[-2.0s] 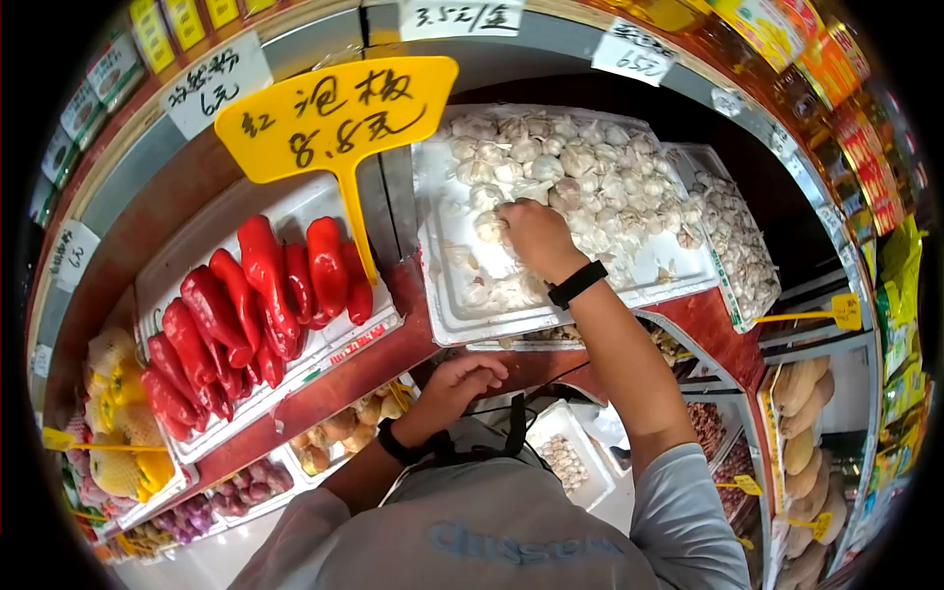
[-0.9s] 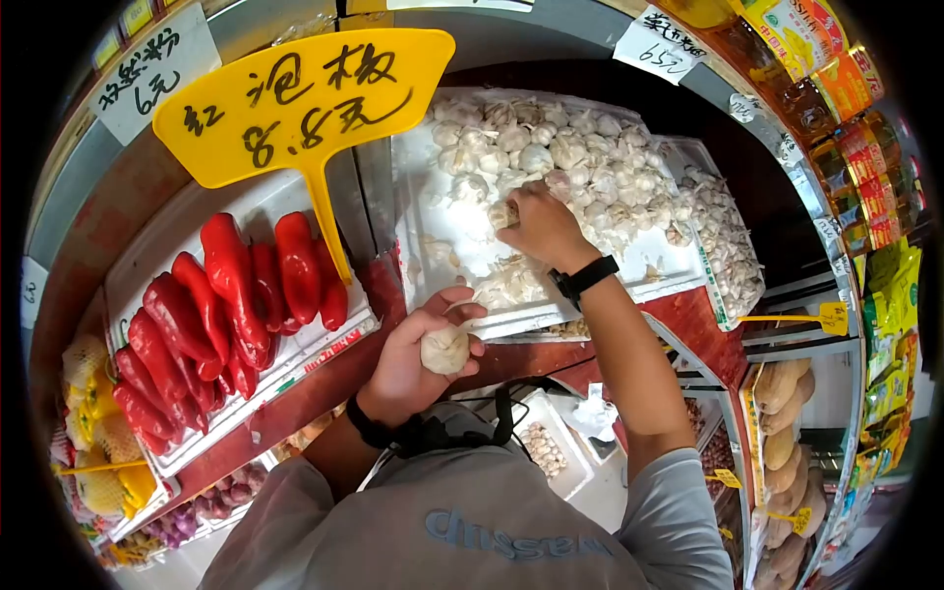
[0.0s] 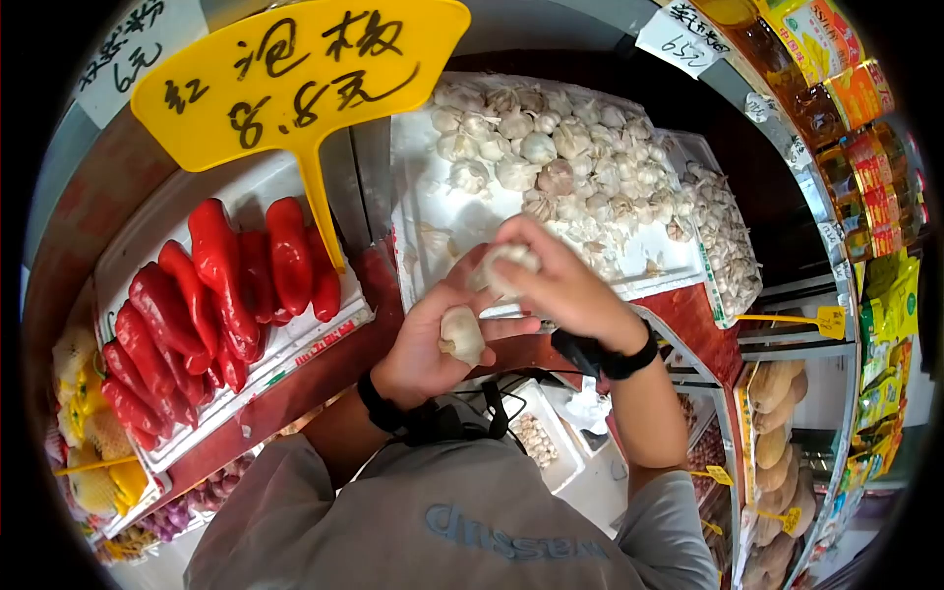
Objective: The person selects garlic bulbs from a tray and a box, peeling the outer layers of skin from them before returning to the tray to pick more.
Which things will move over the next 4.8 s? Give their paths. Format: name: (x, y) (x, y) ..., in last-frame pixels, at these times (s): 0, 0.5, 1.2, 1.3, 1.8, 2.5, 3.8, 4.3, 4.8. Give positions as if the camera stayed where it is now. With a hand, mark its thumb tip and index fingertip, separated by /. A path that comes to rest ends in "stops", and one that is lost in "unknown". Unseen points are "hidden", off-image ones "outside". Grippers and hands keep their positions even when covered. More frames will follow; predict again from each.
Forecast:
large cream garlic bulb: (462, 335) (435, 343) (430, 333) (430, 337) (420, 350) (440, 370) (468, 326) (459, 343) (459, 339)
cream garlic bulb: (509, 268) (435, 301) (419, 287) (425, 294) (434, 308) (442, 325) (459, 292) (452, 308) (451, 302)
white garlic bulb with short stem: (469, 176) (466, 173) (480, 266) (481, 271) (483, 281) (486, 325) (487, 285) (483, 297) (486, 294)
pinkish garlic bulb: (556, 177) (556, 177) (556, 177) (556, 177) (556, 177) (556, 177) (556, 177) (557, 171) (596, 175)
left hand: (466, 277)/(492, 260) (417, 269)/(457, 275) (406, 254)/(448, 235) (406, 255)/(459, 227) (407, 273)/(475, 245) (430, 285)/(495, 278) (434, 264)/(480, 250) (431, 273)/(478, 257) (431, 266)/(484, 251)
right hand: (493, 259)/(495, 247) (477, 179)/(478, 164) (509, 252)/(510, 256) (512, 259)/(513, 261) (520, 269)/(519, 267) (508, 299)/(482, 283) (503, 333)/(512, 301) (551, 176)/(558, 164) (616, 164)/(593, 163)

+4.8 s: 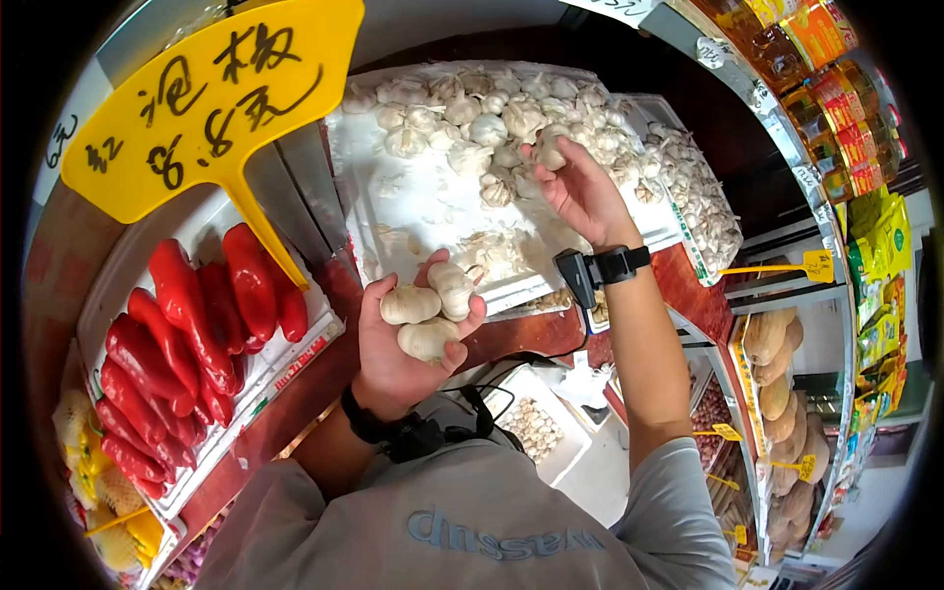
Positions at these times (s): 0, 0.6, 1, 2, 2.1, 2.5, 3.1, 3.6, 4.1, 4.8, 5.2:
large cream garlic bulb: (428, 339) (439, 341) (448, 361) (424, 361) (425, 355) (433, 343) (419, 348) (479, 374) (602, 441) (534, 443) (520, 415)
cream garlic bulb: (410, 304) (415, 309) (425, 321) (399, 320) (402, 313) (413, 299) (398, 305) (464, 328) (612, 414) (541, 434) (526, 408)
white garlic bulb with short stem: (451, 288) (457, 286) (464, 299) (435, 299) (438, 293) (450, 282) (433, 283) (505, 312) (629, 420) (546, 439) (530, 413)
pinkish garlic bulb: (550, 147) (511, 302) (497, 329) (469, 326) (472, 322) (478, 312) (465, 314) (527, 348) (624, 445) (539, 449) (522, 422)
small bright white garlic bulb: (488, 130) (488, 130) (488, 130) (511, 114) (538, 119) (560, 156) (608, 266) (636, 357) (617, 494) (521, 494) (512, 462)
white garlic bulb with long stem: (469, 158) (469, 158) (469, 158) (469, 158) (469, 158) (469, 158) (458, 158) (620, 310) (625, 459) (524, 474) (511, 444)
left hand: (388, 270)/(440, 245) (391, 278)/(457, 245) (404, 291)/(473, 263) (377, 289)/(450, 271) (382, 284)/(451, 267) (395, 270)/(458, 259) (381, 276)/(443, 257) (449, 292)/(511, 278) (622, 391)/(640, 411) (548, 424)/(551, 439) (533, 402)/(535, 410)
right hand: (568, 133)/(544, 135) (495, 331)/(506, 263) (514, 351)/(514, 251) (534, 104)/(522, 95) (556, 111)/(540, 97) (562, 112)/(548, 111) (487, 152)/(488, 152) (640, 312)/(632, 302) (632, 469)/(630, 471) (531, 482)/(532, 476) (516, 452)/(520, 445)

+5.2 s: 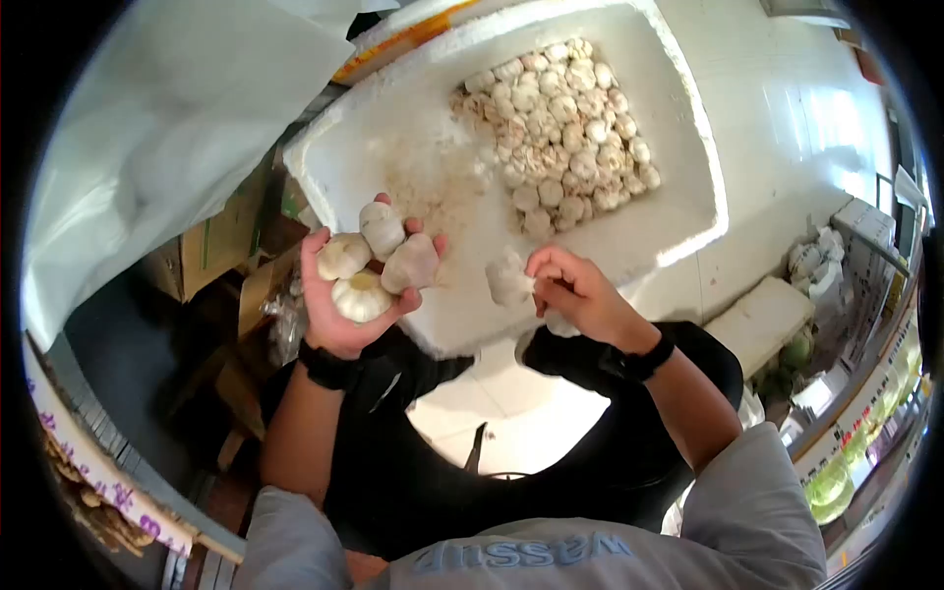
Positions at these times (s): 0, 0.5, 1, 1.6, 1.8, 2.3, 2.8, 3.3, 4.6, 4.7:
large cream garlic bulb: (361, 296) (387, 249) (317, 208) (287, 212) (284, 217) (281, 229) (291, 230) (279, 314) stops
cream garlic bulb: (344, 255) (366, 190) (321, 139) (304, 143) (302, 146) (296, 157) (313, 149) (424, 197) (507, 113) (558, 59)
white garlic bulb with short stem: (381, 229) (403, 162) (365, 96) (353, 93) (350, 98) (341, 108) (365, 102) (476, 153) (513, 74) (513, 74)
pinkish garlic bulb: (411, 264) (430, 204) (386, 137) (361, 136) (359, 139) (352, 152) (370, 150) (444, 236) (473, 234) (470, 227)
small bright white garlic bulb: (562, 322) (555, 279) (519, 218) (482, 161) (472, 146) (521, 88) (495, 84) (458, 92) stops
white garlic bulb with long stem: (509, 280) (503, 240) (497, 206) (440, 135) hidden hidden hidden hidden hidden hidden
left hand: (325, 220)/(382, 191) (347, 167)/(406, 142) (288, 129)/(364, 95) (264, 143)/(334, 105) (261, 148)/(336, 103) (256, 158)/(321, 120) (271, 152)/(333, 119) (390, 179)/(440, 186) (428, 176)/(470, 186) (425, 176)/(466, 182)
right hand: (540, 284)/(523, 263) (537, 252)/(521, 215) (521, 202)/(519, 201) (431, 144)/(445, 140) (468, 121)/(460, 130) (506, 89)/(532, 76) (493, 74)/(505, 69) (452, 175)/(425, 148) (464, 139)/(460, 128) (529, 68)/(532, 53)

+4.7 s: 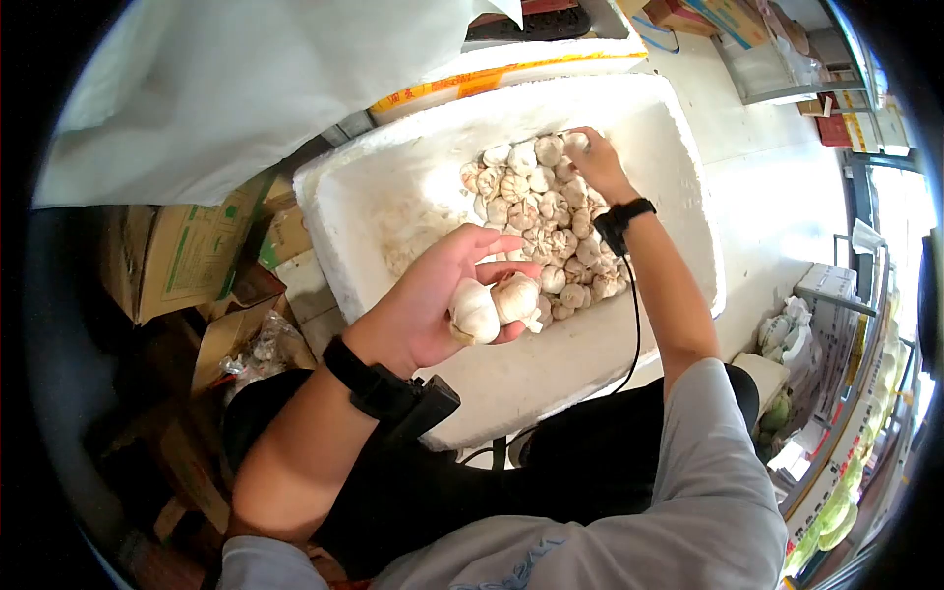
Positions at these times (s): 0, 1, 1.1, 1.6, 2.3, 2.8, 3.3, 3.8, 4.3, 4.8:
large cream garlic bulb: (474, 311) (496, 265) (496, 267) (480, 259) (512, 207) (547, 152) stops
pinkish garlic bulb: (515, 296) (530, 203) (563, 150) (595, 138) stops
white garlic bulb with long stem: hidden hidden hidden hidden hidden hidden (434, 227) (430, 224) (423, 227) (488, 275)
left hand: (493, 225)/(524, 243) (490, 219)/(527, 222) (488, 222)/(525, 223) (469, 217)/(514, 216) (473, 216)/(483, 221) (420, 194)/(438, 180) (333, 137)/(369, 128) (336, 131)/(370, 124) (434, 184)/(430, 164) (501, 236)/(496, 250)
right hand: (561, 145)/(562, 131) (526, 227)/(505, 174) (556, 163)/(552, 132) (590, 135)/(600, 143) (500, 225)/(497, 188) (518, 184)/(542, 165) (451, 215)/(447, 205) (432, 230)/(439, 219) (443, 216)/(445, 207) (507, 263)/(513, 263)

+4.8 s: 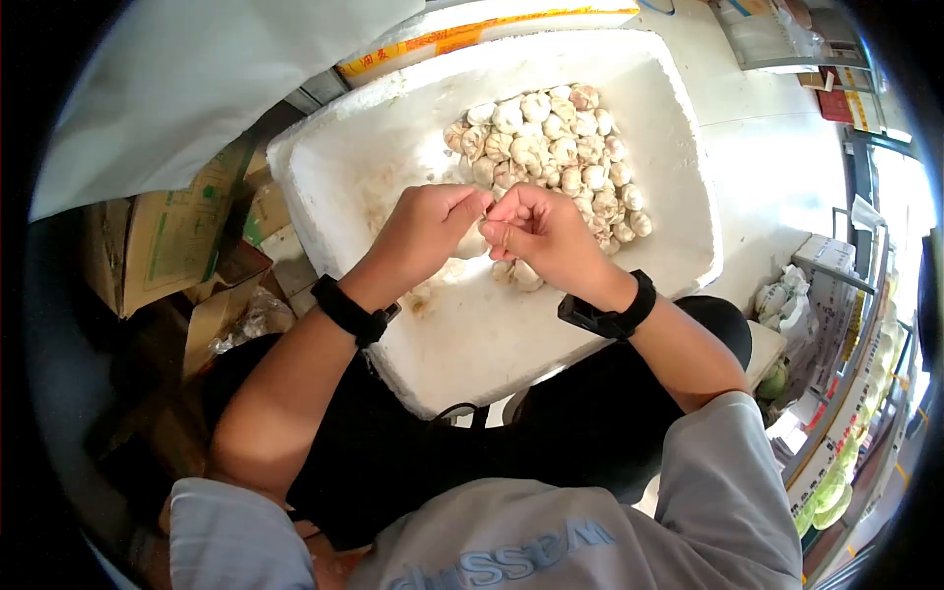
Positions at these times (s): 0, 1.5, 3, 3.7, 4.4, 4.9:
white garlic bulb with long stem: (469, 236) (490, 224) (494, 235) (538, 216) (517, 243) (523, 239)
left hand: (481, 195)/(477, 210) (486, 195)/(475, 178) (495, 218)/(479, 228) (456, 183)/(456, 208) (491, 239)/(491, 223) (448, 205)/(455, 187)
right hand: (488, 223)/(495, 223) (518, 221)/(518, 217) (535, 233)/(535, 217) (580, 213)/(568, 209) (572, 236)/(546, 230) (566, 239)/(552, 232)

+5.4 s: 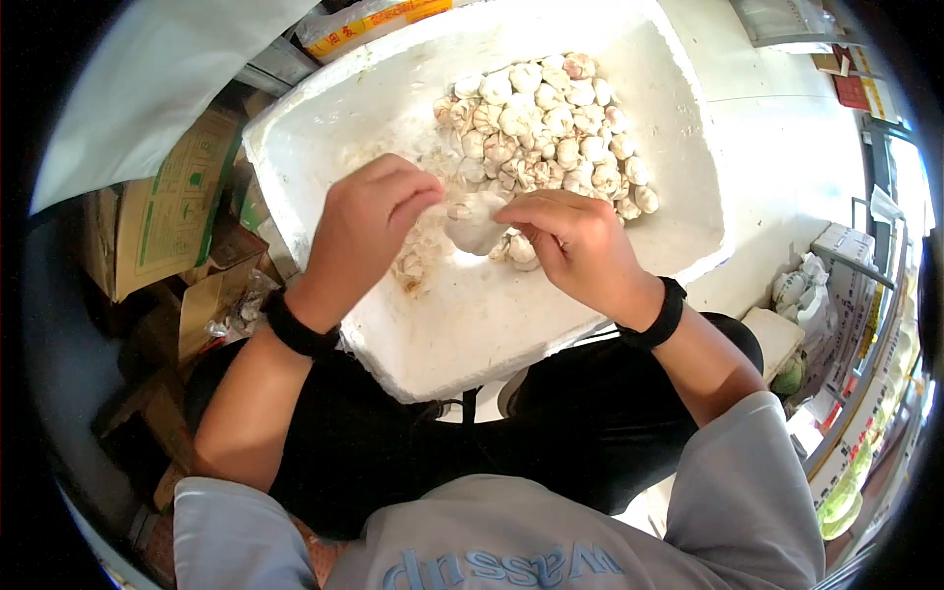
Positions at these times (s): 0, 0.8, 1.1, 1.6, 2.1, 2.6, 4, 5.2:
white garlic bulb with long stem: (475, 223) (478, 216) (484, 216) (524, 197) (515, 177) (520, 183) (496, 194) (504, 199)
left hand: (425, 192)/(433, 182) (450, 175)/(492, 167) (456, 171)/(501, 166) (493, 213)/(493, 150) (478, 181)/(480, 157) (497, 194)/(498, 157) (459, 203)/(453, 195) (474, 207)/(465, 191)
right hand: (527, 223)/(506, 213) (467, 263)/(480, 174) (480, 255)/(486, 171) (500, 225)/(506, 171) (522, 193)/(488, 177) (510, 219)/(491, 148) (515, 226)/(477, 161) (494, 225)/(501, 164)

